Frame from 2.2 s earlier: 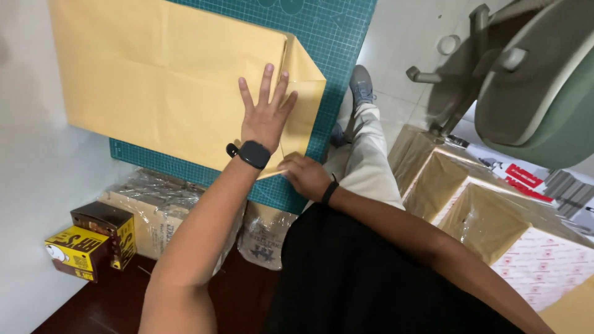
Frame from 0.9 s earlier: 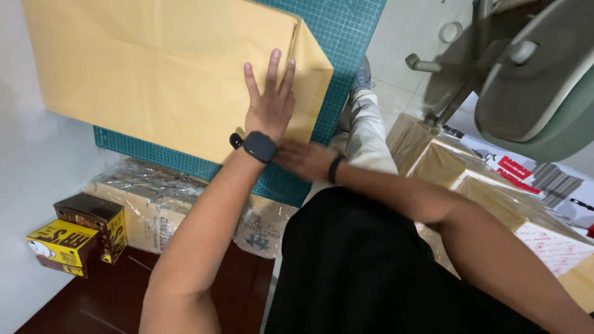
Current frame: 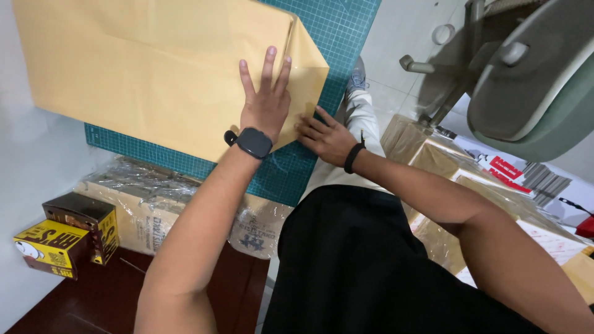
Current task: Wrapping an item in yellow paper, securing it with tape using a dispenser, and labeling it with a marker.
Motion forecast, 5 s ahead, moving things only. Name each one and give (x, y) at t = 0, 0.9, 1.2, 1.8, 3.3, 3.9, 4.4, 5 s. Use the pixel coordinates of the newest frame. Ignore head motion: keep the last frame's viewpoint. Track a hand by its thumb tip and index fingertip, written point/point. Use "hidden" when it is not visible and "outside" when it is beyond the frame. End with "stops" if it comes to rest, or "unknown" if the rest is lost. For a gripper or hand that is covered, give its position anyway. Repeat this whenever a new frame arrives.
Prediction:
yellow paper-wrapped box: (158, 65) (157, 62) (160, 61) (156, 64) (141, 45) (137, 45) (134, 49) (149, 48)
red tape dispenser with clear tape: hidden hidden hidden hidden outside (344, 3) (344, 11) (343, 45)
left hand: (284, 96)/(278, 88) (270, 92)/(273, 95) (268, 96)/(308, 71) (303, 150)/(308, 77) (278, 99)/(283, 71) (280, 94)/(290, 65) stops
right hand: (305, 138)/(297, 136) (286, 137)/(300, 124) (276, 139)/(275, 137) (264, 140)/(260, 140) outside outside (346, 9)/outside (348, 37)/(330, 11)

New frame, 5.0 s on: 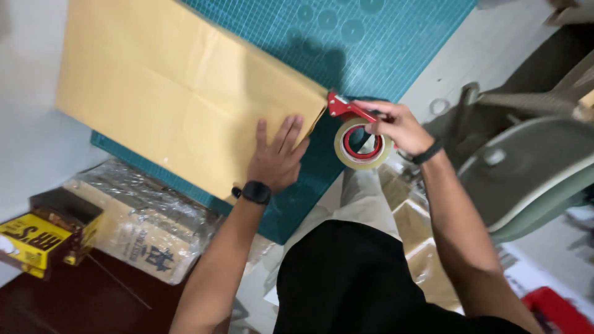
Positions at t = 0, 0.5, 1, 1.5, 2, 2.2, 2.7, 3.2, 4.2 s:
yellow paper-wrapped box: (186, 93) (182, 87) (183, 82) (187, 80) (184, 83) (185, 83) (185, 86) (183, 86) (185, 79)
red tape dispenser with clear tape: (357, 133) (321, 184) (294, 204) (295, 204) (290, 210) (279, 226) (263, 249) (250, 244) (319, 246)
left hand: (295, 155)/(308, 137) (290, 151)/(302, 140) (287, 158)/(310, 143) (285, 157)/(307, 147) (292, 157)/(293, 154) (291, 156)/(291, 153) (291, 155)/(288, 157) (291, 156)/(290, 155) (292, 155)/(318, 141)
right hand: (364, 129)/(353, 101) (330, 184)/(335, 162) (299, 206)/(303, 181) (299, 203)/(300, 179) (295, 210)/(297, 184) (282, 226)/(285, 203) (265, 253)/(266, 229) (255, 245)/(250, 222) (321, 254)/(325, 225)

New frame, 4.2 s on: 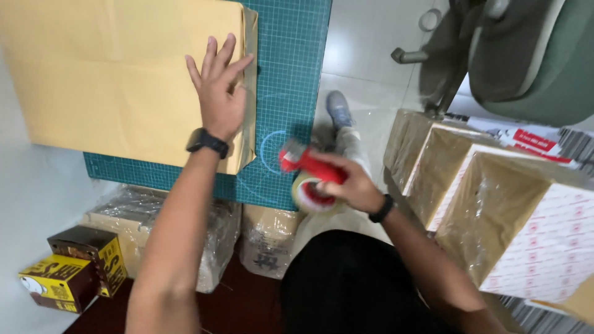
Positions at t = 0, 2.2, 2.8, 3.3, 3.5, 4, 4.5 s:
yellow paper-wrapped box: (125, 72) hidden (143, 96) (143, 96) (143, 96) (144, 98) (133, 90)
red tape dispenser with clear tape: (314, 178) (279, 172) (258, 199) (255, 222) (302, 208) (338, 188) (331, 179)
right hand: (319, 186)/(312, 153) (287, 174)/(280, 147) (262, 197)/(252, 177) (254, 218)/(242, 204) (304, 205)/(292, 188) (346, 187)/(337, 156) (338, 194)/(328, 177)

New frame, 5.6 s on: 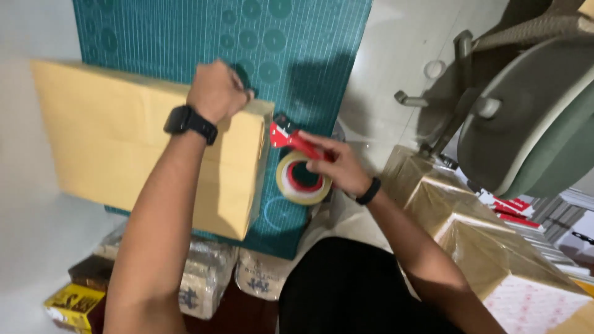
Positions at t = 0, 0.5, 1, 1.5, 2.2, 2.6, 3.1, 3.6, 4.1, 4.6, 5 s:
yellow paper-wrapped box: (153, 148) (153, 148) (157, 152) (152, 168) stops
red tape dispenser with clear tape: (301, 163) (297, 165) (273, 227) (258, 275) (255, 286) (313, 256) (331, 251) (381, 141) (350, 115) (296, 191) (261, 231)
left hand: (254, 92)/(245, 95) (251, 107)/(243, 80) (247, 129)/(244, 100) (259, 230)/(245, 197) (242, 224)/(243, 198) (242, 238)/(244, 205) (237, 237)/(239, 231) (256, 132)/(256, 132) (267, 143)/(253, 128) (285, 220)/(282, 200) (242, 245)/(248, 236)
right hand: (306, 163)/(302, 130) (302, 167)/(298, 136) (281, 230)/(281, 202) (262, 278)/(258, 251) (249, 287)/(238, 266) (314, 254)/(307, 229) (335, 263)/(326, 236) (391, 156)/(370, 120) (365, 129)/(333, 93) (320, 178)/(298, 203) (286, 225)/(260, 231)

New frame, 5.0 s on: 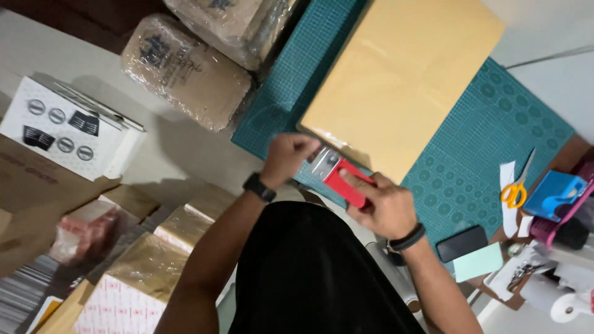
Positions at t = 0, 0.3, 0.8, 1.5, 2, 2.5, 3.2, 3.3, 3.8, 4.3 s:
yellow paper-wrapped box: (404, 79) (404, 79) (404, 79) (392, 85) (385, 111) (385, 111) (385, 111) (385, 111) (385, 111) (396, 80)
red tape dispenser with clear tape: (343, 179) (353, 153) (342, 144) (408, 190) (426, 200) (425, 199) (411, 195) (423, 200) (454, 181) (454, 182)
left hand: (318, 142)/(319, 146) (296, 103)/(298, 105) (305, 114)/(288, 98) (306, 108)/(296, 93) (386, 182)/(391, 168) (391, 186)/(394, 171) (400, 182)/(409, 168) (398, 179)/(411, 166) (361, 165)/(374, 149) (322, 102)/(308, 92)
right hand: (350, 206)/(348, 181) (357, 175)/(356, 150) (350, 166)/(342, 138) (416, 211)/(408, 180) (433, 220)/(424, 194) (431, 220)/(424, 195) (412, 208)/(410, 189) (411, 200)/(409, 186) (442, 197)/(451, 178) (427, 178)/(435, 171)

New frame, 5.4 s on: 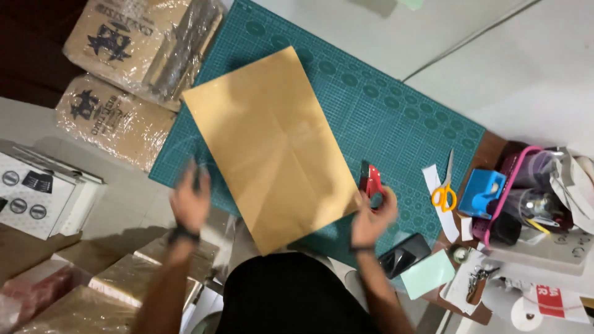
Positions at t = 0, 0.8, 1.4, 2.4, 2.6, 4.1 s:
yellow paper-wrapped box: (271, 148) (270, 162) (260, 158) stops
red tape dispenser with clear tape: (372, 186) (372, 184) (407, 210) (269, 156) (266, 150) (370, 199)
left hand: (208, 172)/(198, 166) (172, 162)/(156, 158) (348, 204)/(345, 167) (168, 104)/(172, 112) (183, 110)/(184, 116) (357, 202)/(358, 186)
right hand: (358, 193)/(376, 185) (371, 184)/(378, 181) (402, 228)/(408, 221) (284, 177)/(274, 156) (277, 169)/(267, 148) (374, 210)/(373, 200)

